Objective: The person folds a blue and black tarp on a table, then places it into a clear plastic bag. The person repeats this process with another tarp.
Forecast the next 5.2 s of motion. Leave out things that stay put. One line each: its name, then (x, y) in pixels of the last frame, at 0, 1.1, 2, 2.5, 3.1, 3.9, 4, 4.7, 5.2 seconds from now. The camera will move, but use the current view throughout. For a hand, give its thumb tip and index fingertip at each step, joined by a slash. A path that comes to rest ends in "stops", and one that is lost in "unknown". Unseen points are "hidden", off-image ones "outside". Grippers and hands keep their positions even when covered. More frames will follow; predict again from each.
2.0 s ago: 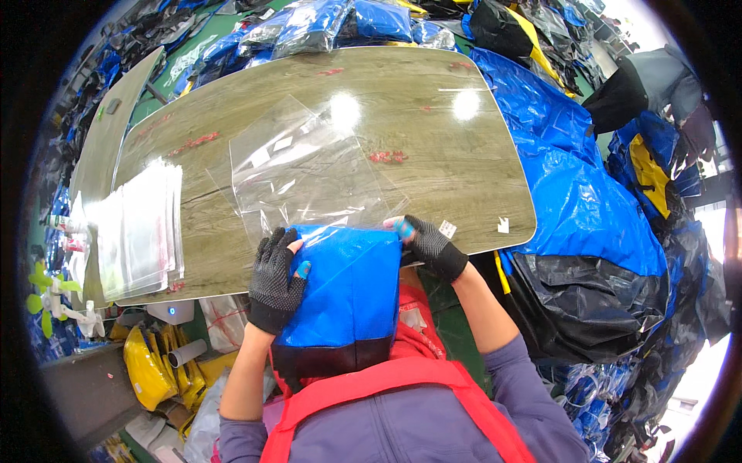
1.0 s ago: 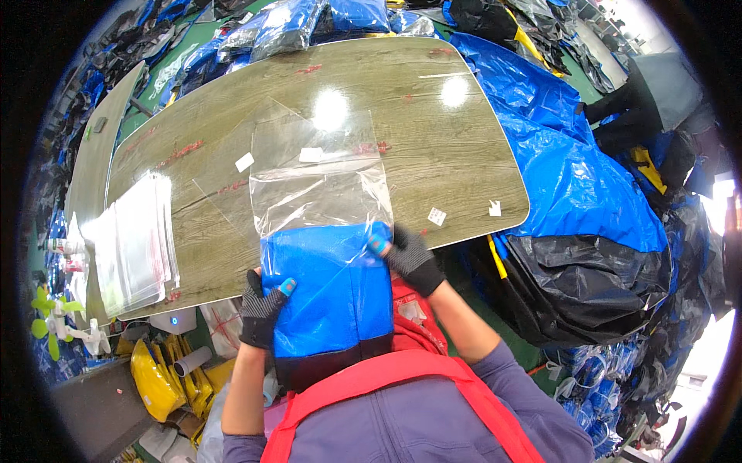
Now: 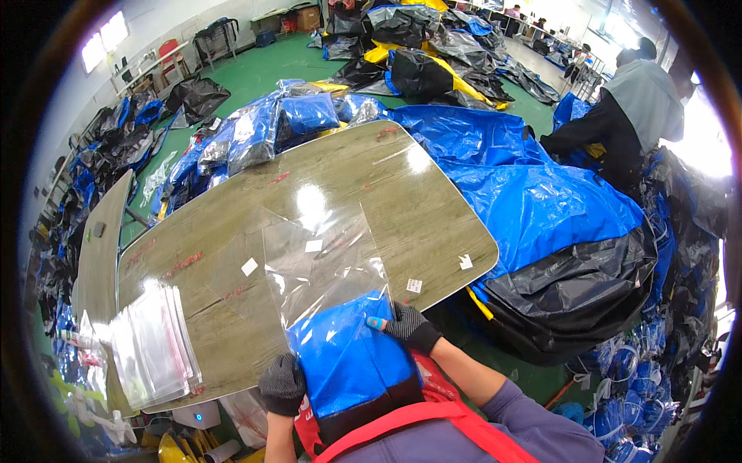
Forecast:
folded blue and black tarp: (354, 365) (364, 363) (367, 373) (352, 382) (351, 382) (343, 381) (343, 381) (334, 366) (328, 364)
clear plastic bag: (330, 295) (342, 307) (349, 317) (339, 339) (339, 344) (334, 357) (333, 361) (337, 371) (335, 384)
left hand: (296, 368)/(292, 364) (347, 403)/(326, 383) (346, 422)/(323, 384) (327, 400)/(301, 369) (314, 398)/(308, 381) (293, 388)/(297, 371) (295, 385)/(297, 372) (304, 403)/(289, 375) (288, 365)/(274, 327)
right hand: (370, 323)/(375, 315) (401, 388)/(398, 367) (408, 405)/(406, 384) (394, 383)/(379, 349) (397, 380)/(385, 362) (377, 380)/(373, 372) (380, 378)/(375, 371) (385, 363)/(366, 332) (353, 332)/(331, 273)

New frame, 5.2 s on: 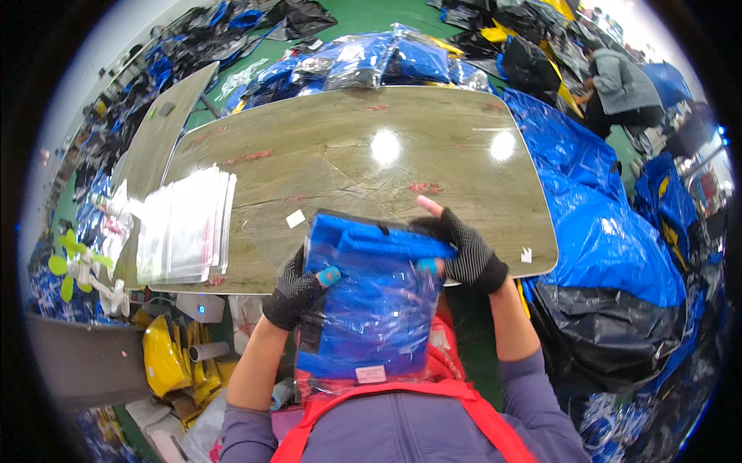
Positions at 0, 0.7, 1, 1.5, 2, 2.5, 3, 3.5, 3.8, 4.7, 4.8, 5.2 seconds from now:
folded blue and black tarp: (371, 295) (363, 313) (365, 323) (362, 316) (367, 331) (373, 329) (383, 330) (376, 324) (380, 326) (383, 316) (387, 317) (380, 317)
clear plastic bag: (369, 318) (363, 333) (365, 339) (361, 327) (365, 336) (371, 334) (383, 334) (376, 328) (380, 329) (383, 321) (387, 322) (381, 320)
left hand: (330, 282)/(327, 241) (339, 278)/(311, 238) (335, 274)/(316, 250) (321, 268)/(301, 244) (347, 309)/(343, 276) (349, 284)/(346, 268) (370, 304)/(380, 282) (317, 293)/(312, 275) (331, 313)/(327, 287) (358, 274)/(346, 266) (366, 282)/(346, 255) (357, 271)/(368, 252)
right hand: (413, 272)/(412, 207) (396, 301)/(386, 238) (390, 294)/(393, 259) (399, 284)/(393, 251) (374, 327)/(380, 272) (387, 326)/(387, 267) (415, 292)/(410, 267) (423, 276)/(416, 270) (420, 280)/(420, 271) (412, 274)/(421, 244) (399, 297)/(406, 247) (393, 290)/(401, 250)

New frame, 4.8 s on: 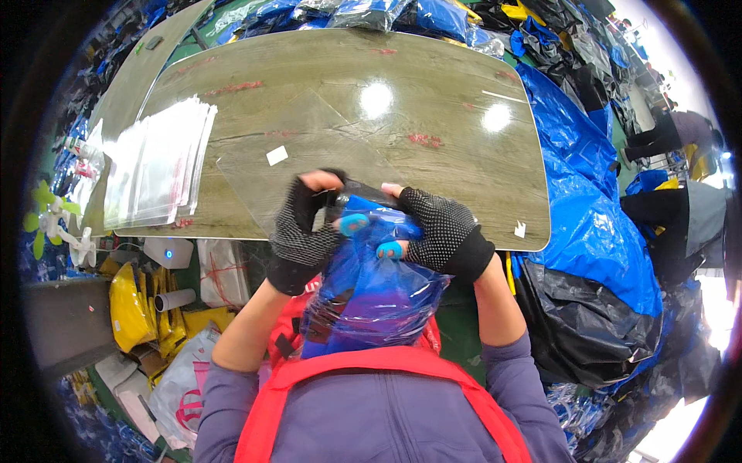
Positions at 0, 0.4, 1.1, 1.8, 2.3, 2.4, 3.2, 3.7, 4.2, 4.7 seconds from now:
folded blue and black tarp: (373, 275) (369, 275) (389, 264) (371, 230) (347, 273) (350, 269) (345, 146) (365, 106) (355, 255) (364, 257)
clear plastic bag: (373, 281) (370, 279) (387, 274) (371, 242) (347, 276) (350, 275) (344, 149) (367, 91) (354, 229) (363, 231)
left hand: (353, 233)/(333, 200) (347, 219)/(358, 200) (374, 186)/(368, 184) (296, 185)/(288, 152) (317, 241)/(286, 214) (311, 250)/(286, 213) (238, 114)/(253, 102) (195, 36)/(207, 27) (281, 145)/(296, 148) (299, 148)/(311, 142)
right hand: (390, 255)/(402, 199) (382, 245)/(394, 202) (420, 186)/(397, 171) (441, 203)/(433, 117) (391, 243)/(410, 203) (402, 246)/(408, 198) (463, 113)/(458, 108) (537, 75)/(539, 53) (413, 127)/(412, 118) (337, 104)/(340, 99)

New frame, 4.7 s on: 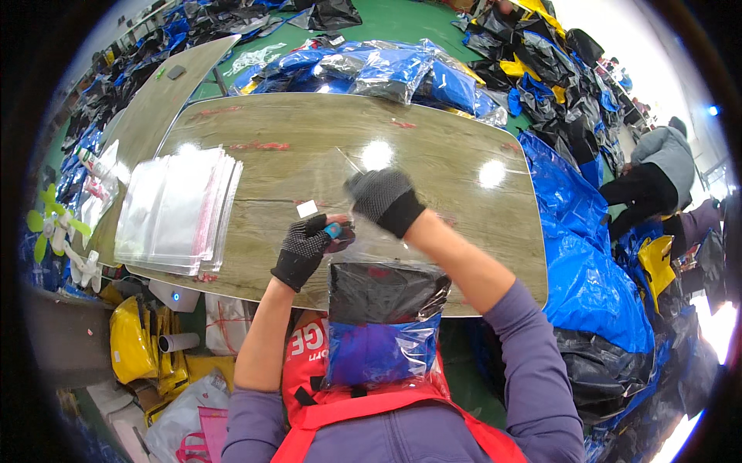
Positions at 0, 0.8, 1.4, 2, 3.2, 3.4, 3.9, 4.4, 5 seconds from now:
folded blue and black tarp: (383, 324) (374, 320) (375, 321) (378, 283) (453, 86) stops
clear plastic bag: (383, 301) (372, 298) (376, 319) (382, 276) (453, 86) stops
large blue and black tarp: (591, 315) (591, 315) (591, 315) (596, 336) (586, 312) (579, 306) (575, 302) (466, 289) (391, 245)
left hand: (333, 225)/(342, 219) (307, 216)/(316, 215) (317, 281)/(328, 267) (366, 233)/(372, 222) (360, 161)/(369, 168) (358, 160)/(368, 169) (328, 189)/(352, 200) (275, 153)/(281, 145) (323, 203)/(326, 174)
right hand: (369, 185)/(371, 179) (451, 198)/(449, 184) (462, 297)/(452, 284) (502, 333)/(515, 328) (494, 348)/(498, 337) (498, 333)/(507, 324) (459, 269)/(465, 255) (473, 290)/(473, 272) (530, 211)/(524, 209)

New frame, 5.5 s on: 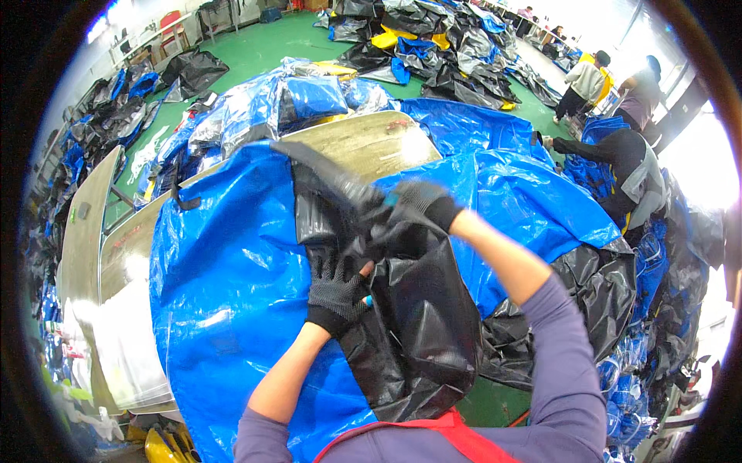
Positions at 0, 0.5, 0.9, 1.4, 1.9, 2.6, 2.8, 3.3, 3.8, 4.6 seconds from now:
large blue and black tarp: (313, 295) (320, 283) (323, 303) (307, 313) (309, 314) (313, 289) (302, 300) (312, 289) (321, 330) (339, 325)
left hand: (366, 299)/(369, 263) (399, 302)/(390, 258) (372, 322)/(365, 283) (187, 444)/(179, 443) (443, 405)/(460, 372) (169, 235)/(178, 242) (132, 242)/(120, 246) (349, 261)/(350, 226) (110, 271)/(105, 255) (345, 301)/(344, 266)
right hand: (395, 197)/(393, 193) (467, 237)/(481, 233) (404, 266)/(392, 219) (418, 287)/(391, 234) (344, 217)/(347, 176) (349, 222)/(349, 184) (378, 217)/(367, 191) (333, 174)/(339, 162) (382, 276)/(363, 267) (421, 342)/(407, 317)

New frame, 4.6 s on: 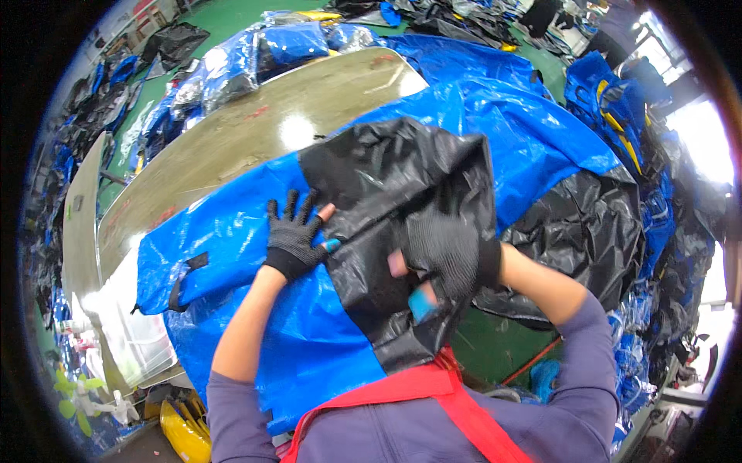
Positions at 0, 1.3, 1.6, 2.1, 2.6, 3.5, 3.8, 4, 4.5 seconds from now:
large blue and black tarp: (325, 266) (298, 249) (295, 251) (306, 244) (304, 242) (295, 241) (276, 253) (288, 255) (310, 241)
left hand: (333, 241)/(329, 204) (190, 352)/(178, 351) (236, 309)/(220, 281) (336, 246)/(347, 221) (251, 292)/(260, 282) (170, 313)/(171, 322) (143, 333)/(144, 335) (167, 324)/(165, 330) (248, 253)/(227, 228)
right hand: (409, 280)/(393, 253) (385, 210)/(404, 192) (366, 223)/(376, 187) (389, 268)/(381, 258) (347, 174)/(356, 166) (356, 163)/(378, 163) (351, 166)/(377, 163) (350, 172)/(376, 164) (346, 174)/(372, 170)

